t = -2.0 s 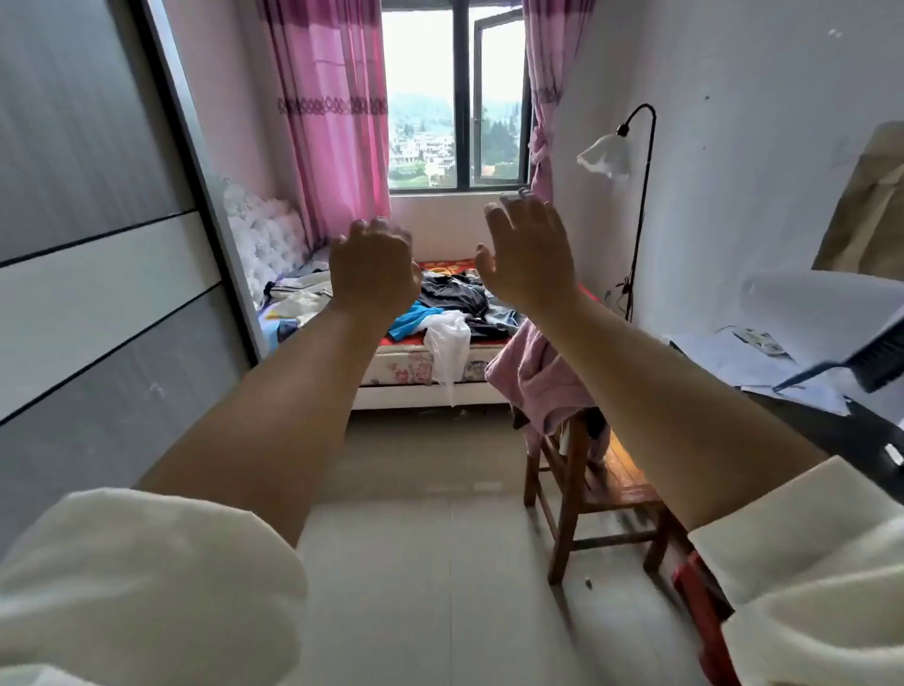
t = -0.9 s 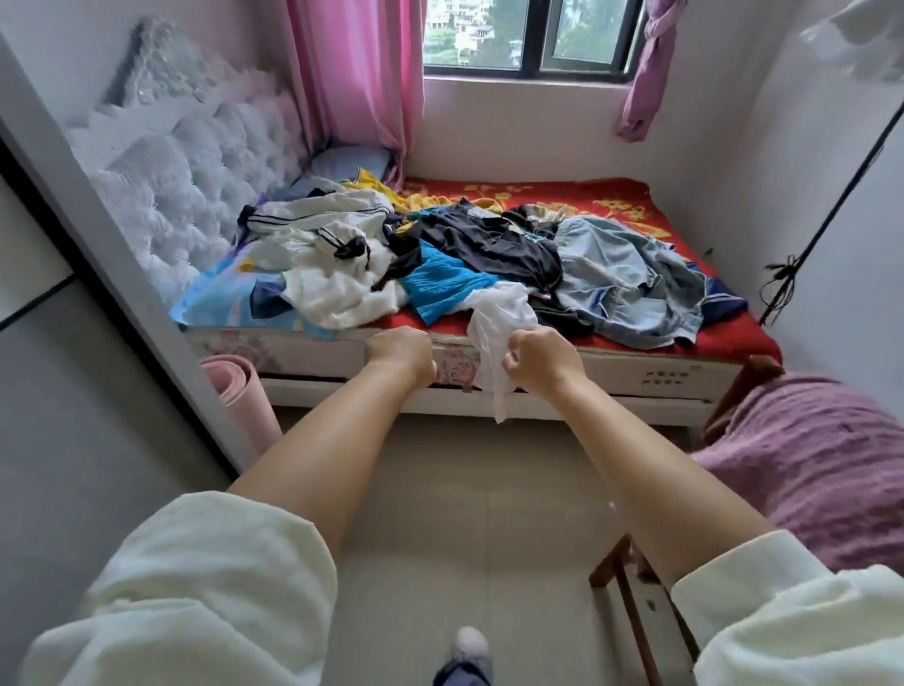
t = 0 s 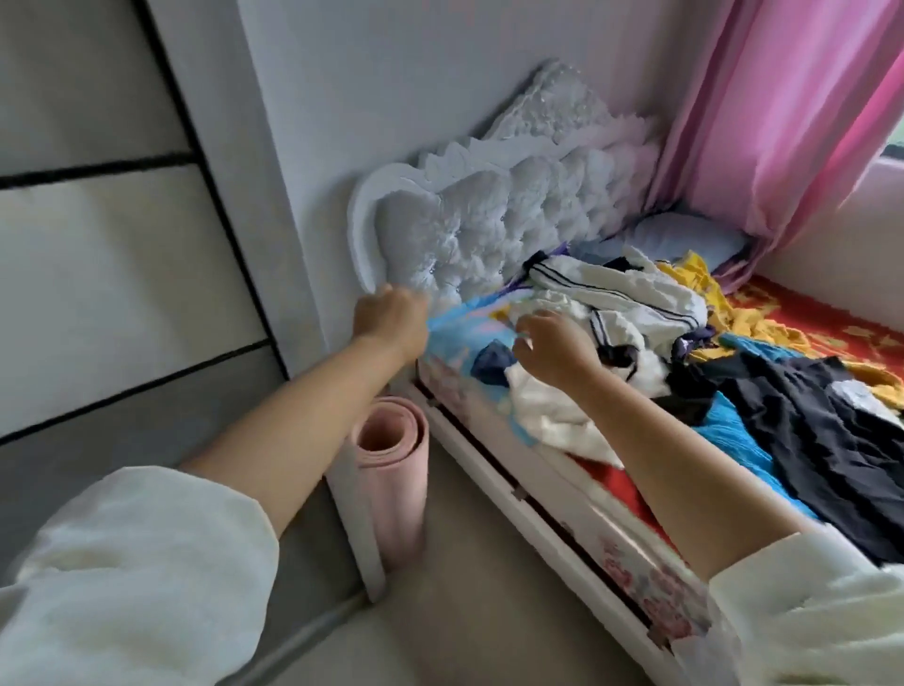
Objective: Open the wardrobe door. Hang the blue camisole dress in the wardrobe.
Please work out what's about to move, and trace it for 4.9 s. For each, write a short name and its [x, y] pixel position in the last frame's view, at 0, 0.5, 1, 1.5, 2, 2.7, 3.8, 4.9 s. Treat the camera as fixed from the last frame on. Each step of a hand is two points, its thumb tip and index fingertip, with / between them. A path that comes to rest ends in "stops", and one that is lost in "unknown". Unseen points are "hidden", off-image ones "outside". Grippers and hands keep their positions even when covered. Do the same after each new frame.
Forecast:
grey sliding wardrobe door with white stripe: [120, 283] [120, 283] outside outside outside hidden hidden hidden
left hand: [412, 311]/[410, 300] [158, 291]/[172, 279] [170, 239]/[176, 180] [41, 258]/[27, 185] outside outside unknown
right hand: [522, 332]/[519, 326] [308, 241]/[297, 191] [234, 219]/[271, 153] [232, 215]/[260, 146] [74, 202]/[97, 127] outside unknown

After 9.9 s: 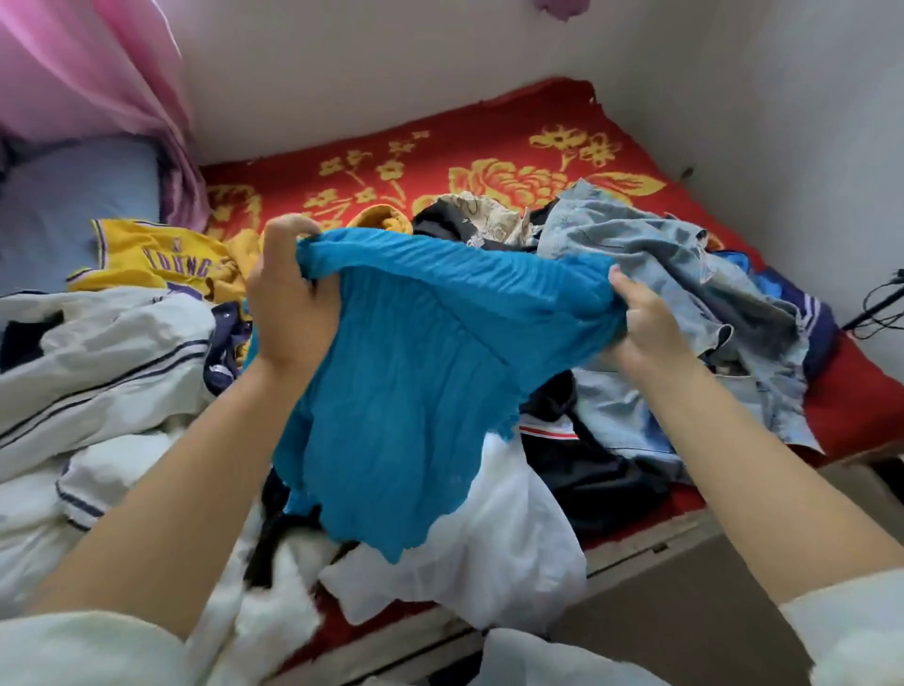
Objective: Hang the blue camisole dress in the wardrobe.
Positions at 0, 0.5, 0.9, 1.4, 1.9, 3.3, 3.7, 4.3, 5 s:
blue camisole dress: [417, 368] [405, 499] [405, 505] [404, 499] [409, 497] [426, 517] [418, 562] outside hidden
left hand: [319, 259]/[311, 222] [384, 603]/[385, 597] [440, 496]/[442, 495] [505, 451]/[484, 421] [472, 524]/[442, 541] [414, 484]/[419, 503] [341, 601]/[343, 631] unknown
right hand: [599, 269]/[565, 265] [538, 533]/[541, 546] [540, 459]/[545, 460] [571, 470]/[561, 463] [554, 441]/[551, 453] [570, 502]/[564, 503] [528, 538]/[512, 551] unknown

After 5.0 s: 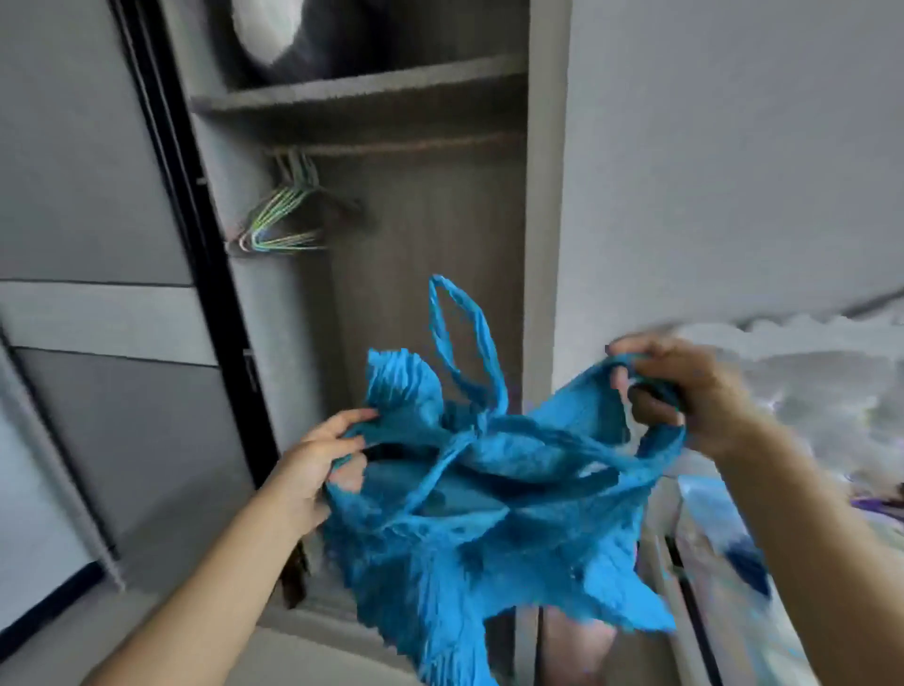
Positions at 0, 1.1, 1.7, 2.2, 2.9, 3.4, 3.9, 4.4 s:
blue camisole dress: [487, 516] [220, 508] [270, 427] [254, 430] [196, 430] [178, 391] [179, 346] [207, 299]
left hand: [365, 440]/[385, 411] [187, 391]/[207, 362] [226, 322]/[241, 301] [247, 318]/[252, 313] [108, 294]/[171, 285] [78, 279]/[122, 280] [147, 231]/[153, 231] [178, 206]/[187, 202]
right hand: [630, 365]/[619, 359] [297, 422]/[292, 417] [296, 420]/[302, 430] [287, 443]/[299, 464] [293, 422]/[297, 428] [301, 313]/[306, 318] [249, 340]/[254, 338] [282, 237]/[278, 238]

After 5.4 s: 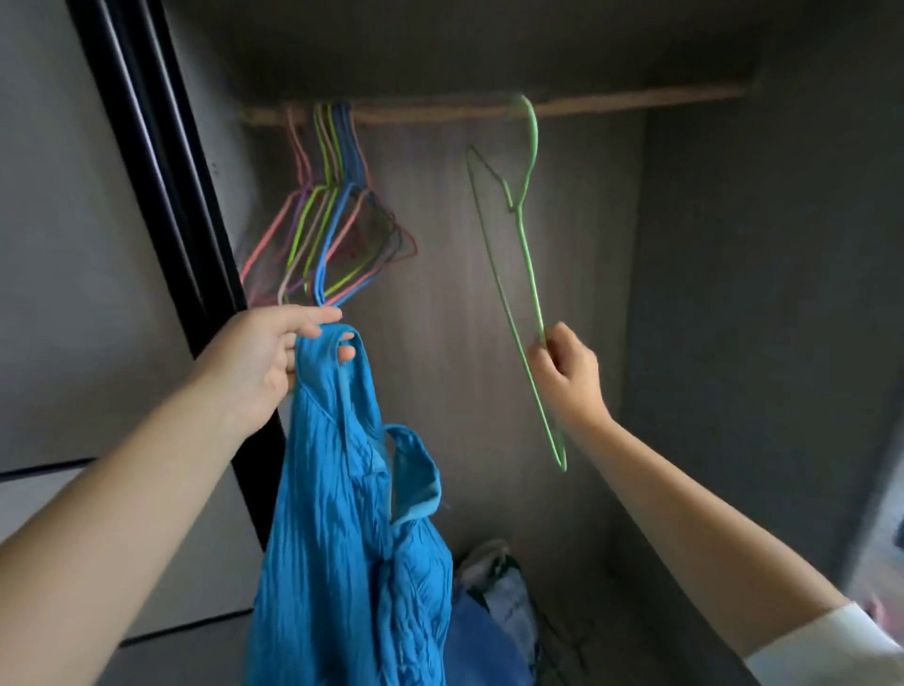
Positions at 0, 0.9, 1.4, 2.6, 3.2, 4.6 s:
blue camisole dress: [353, 545] outside outside outside outside outside
light green clothes hanger: [520, 283] outside [765, 570] [681, 484] [540, 490] [696, 485]
left hand: [319, 332]/[351, 318] [578, 471]/[618, 441] [684, 480]/[713, 476] [674, 450]/[636, 474] [510, 466]/[460, 505] [668, 462]/[622, 494]
right hand: [538, 349]/[550, 362] outside [873, 472]/[872, 526] [707, 597]/[734, 589] [734, 566]/[742, 565] [814, 460]/outside

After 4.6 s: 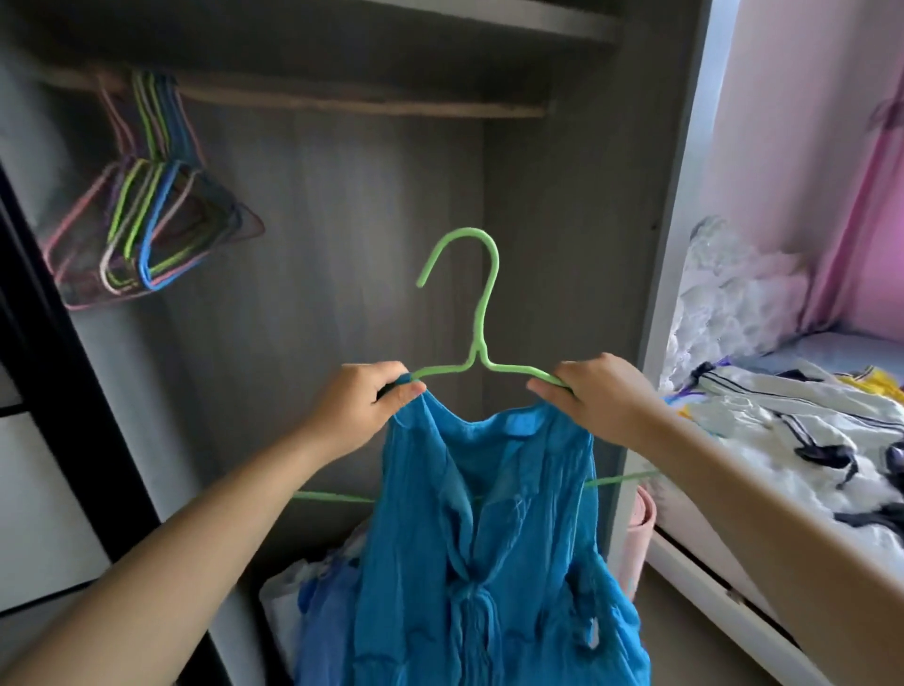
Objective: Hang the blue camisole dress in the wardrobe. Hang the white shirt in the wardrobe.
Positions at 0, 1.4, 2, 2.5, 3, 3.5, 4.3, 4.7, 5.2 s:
blue camisole dress: [487, 559] [543, 421] [519, 288] [529, 285] [536, 305] [536, 305] hidden hidden hidden
light green clothes hanger: [477, 410] [526, 303] [535, 169] [542, 195] [541, 196] [541, 196] hidden hidden hidden
left hand: [427, 382]/[394, 407] [453, 283]/[454, 298] [407, 141]/[396, 100] [442, 154]/[438, 101] [500, 208]/[494, 194] [670, 292]/[665, 292] outside outside outside
right hand: [521, 374]/[571, 395] [640, 282]/[666, 295] [569, 147]/[588, 152] [574, 179]/[584, 186] [575, 190]/[587, 179] [768, 313]/[778, 315] outside outside outside

